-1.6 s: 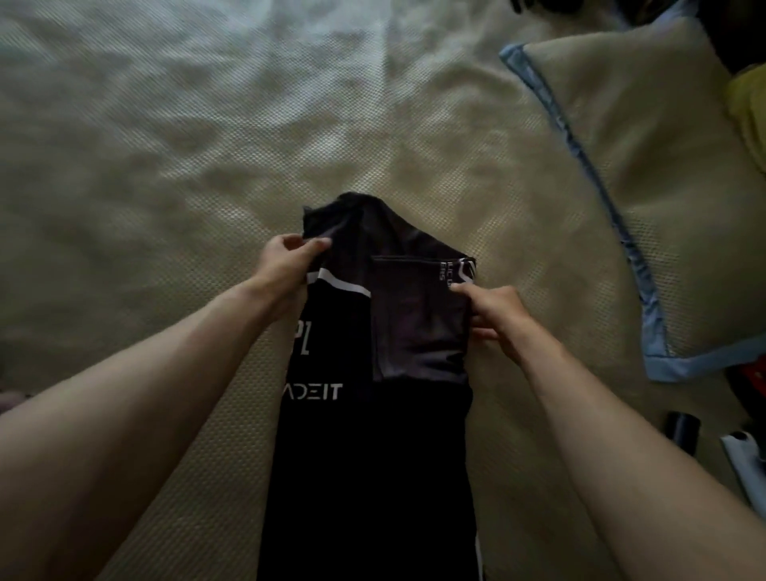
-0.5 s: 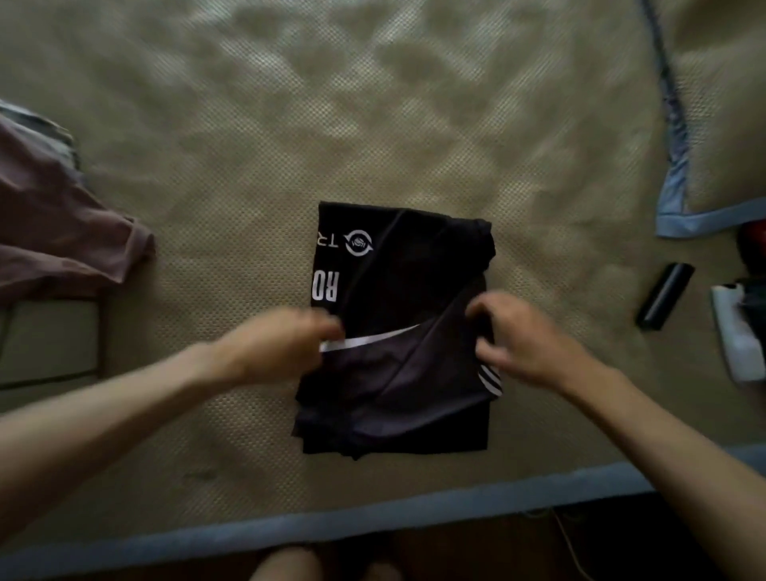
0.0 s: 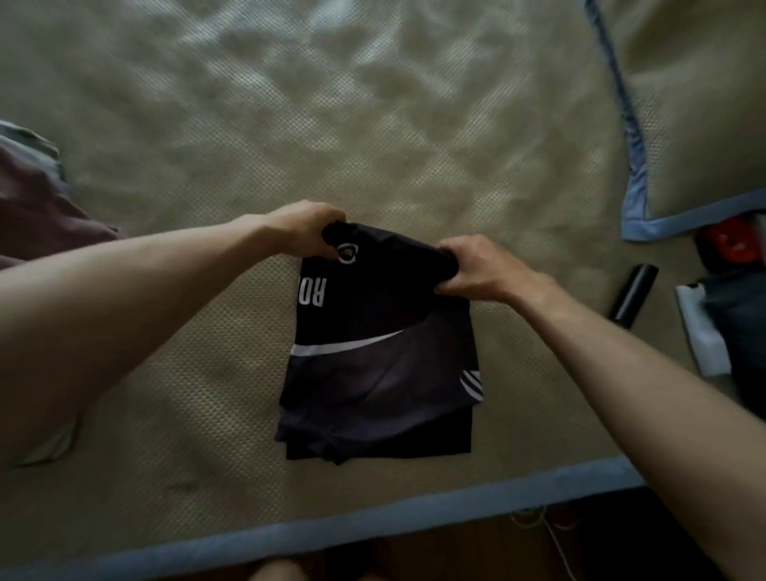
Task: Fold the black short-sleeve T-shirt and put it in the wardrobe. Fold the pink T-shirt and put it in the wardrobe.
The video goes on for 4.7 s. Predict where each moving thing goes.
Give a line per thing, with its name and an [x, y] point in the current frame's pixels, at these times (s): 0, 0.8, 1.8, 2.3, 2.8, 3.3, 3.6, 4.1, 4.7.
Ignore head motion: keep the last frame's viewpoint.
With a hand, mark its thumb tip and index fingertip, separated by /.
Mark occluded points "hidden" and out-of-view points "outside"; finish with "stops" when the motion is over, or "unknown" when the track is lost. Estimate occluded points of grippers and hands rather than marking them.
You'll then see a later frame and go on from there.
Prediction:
black short-sleeve T-shirt: [383, 347] [384, 412] hidden hidden hidden hidden hidden hidden hidden
left hand: [337, 257]/[336, 233] [365, 413]/[365, 366] unknown
right hand: [437, 287]/[443, 275] [368, 386]/[364, 347] unknown

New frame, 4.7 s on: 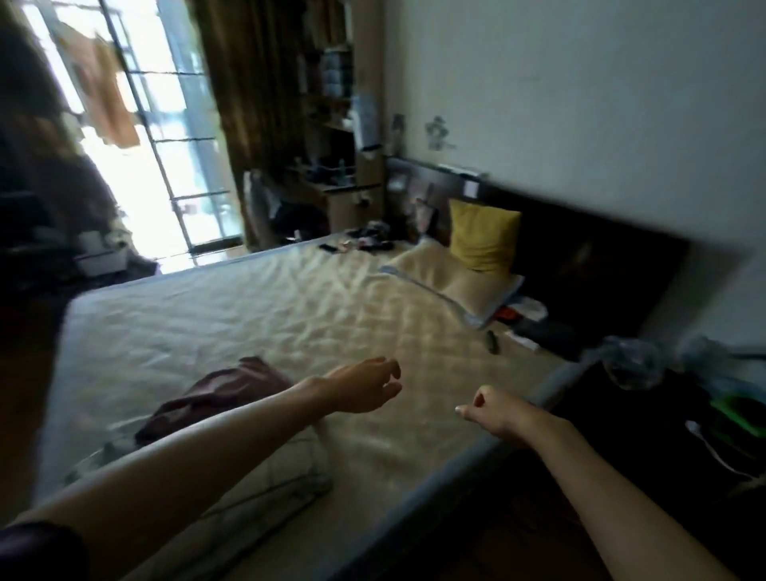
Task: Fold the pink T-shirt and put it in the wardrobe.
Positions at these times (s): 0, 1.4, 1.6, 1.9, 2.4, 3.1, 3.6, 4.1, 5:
pink T-shirt with blue star: [221, 393] [240, 371] [240, 348] [278, 275] [319, 248] [360, 253] [372, 252] [424, 286] [379, 363]
left hand: [398, 387]/[395, 378] [176, 414]/[177, 414] [173, 359]/[173, 362] [181, 237]/[179, 245] [253, 210]/[259, 203] [275, 120]/[282, 142] [296, 135]/[296, 152] [359, 214]/[355, 225] [336, 365]/[337, 369]
right hand: [454, 408]/[476, 417] [254, 403]/[259, 405] [269, 341]/[271, 346] [277, 266]/[277, 256] [329, 164]/[324, 170] [414, 122]/[415, 137] [418, 139]/[419, 157] [488, 223]/[484, 227] [379, 348]/[390, 356]

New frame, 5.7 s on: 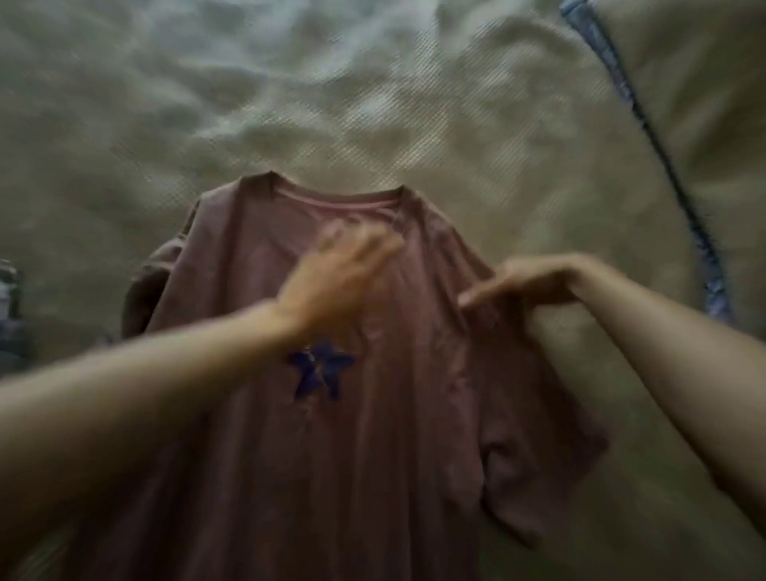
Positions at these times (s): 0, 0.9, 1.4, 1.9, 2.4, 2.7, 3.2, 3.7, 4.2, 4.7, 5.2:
pink T-shirt with blue star: [335, 413] [317, 449] [274, 484] [248, 508] [280, 514] [349, 537] [412, 443] [428, 420] [422, 437] [425, 460] [409, 569]
left hand: [373, 287]/[389, 247] [144, 331]/[94, 299] outside outside outside [194, 286]/[250, 215] [428, 260]/[441, 200] [446, 207]/[440, 208] [421, 217]/[417, 213] [436, 246]/[430, 209] outside
right hand: [461, 311]/[481, 320] [592, 378]/[612, 343] [30, 389]/[85, 333] outside outside [433, 277]/[417, 253] [575, 456]/[590, 450] [661, 424]/[648, 417] [653, 433]/[644, 420] [608, 416]/[634, 432] [582, 521]/[629, 522]

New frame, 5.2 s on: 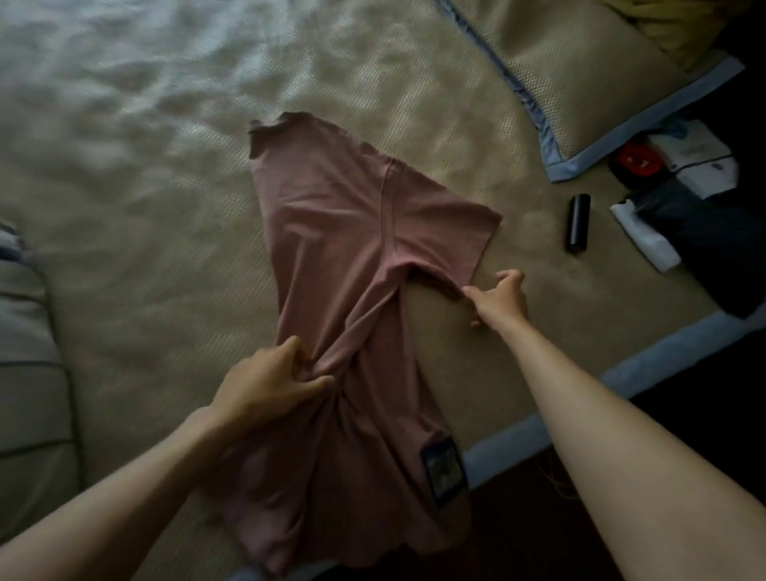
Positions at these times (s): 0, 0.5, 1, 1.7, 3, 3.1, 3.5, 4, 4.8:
pink T-shirt with blue star: [347, 335] [353, 400] [363, 349] [354, 265] [327, 230] [315, 205] [340, 318] [338, 322] [344, 371]
left hand: [333, 377]/[297, 367] [437, 540]/[436, 518] [362, 483]/[326, 468] [376, 208]/[372, 192] [257, 60]/[248, 31] [250, 79]/[241, 39] [249, 420]/[277, 417] [295, 240]/[298, 229] [241, 484]/[308, 393]
right hand: [464, 287]/[495, 279] [433, 462]/[443, 459] [434, 466]/[451, 453] [434, 224]/[401, 227] [360, 113]/[357, 92] [362, 107]/[359, 82] [428, 361]/[406, 331] [360, 245]/[372, 232] [411, 470]/[394, 402]

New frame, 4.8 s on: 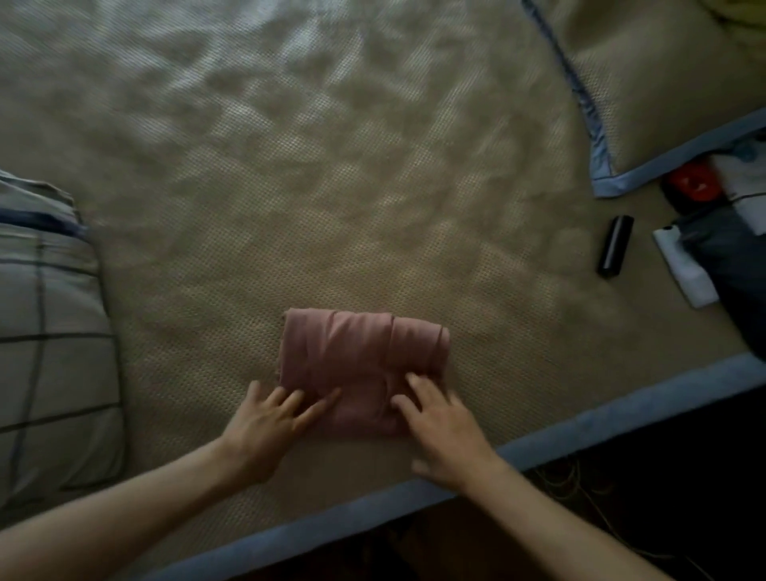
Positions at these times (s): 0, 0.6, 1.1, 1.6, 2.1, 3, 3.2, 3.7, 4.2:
pink T-shirt with blue star: [363, 371] [367, 371] [421, 409] hidden hidden hidden hidden hidden hidden
left hand: [263, 461]/[327, 387] [310, 369]/[279, 333] [379, 397]/[380, 381] unknown
right hand: [414, 472]/[405, 406] [402, 380]/[420, 342] [472, 423]/[478, 422] unknown

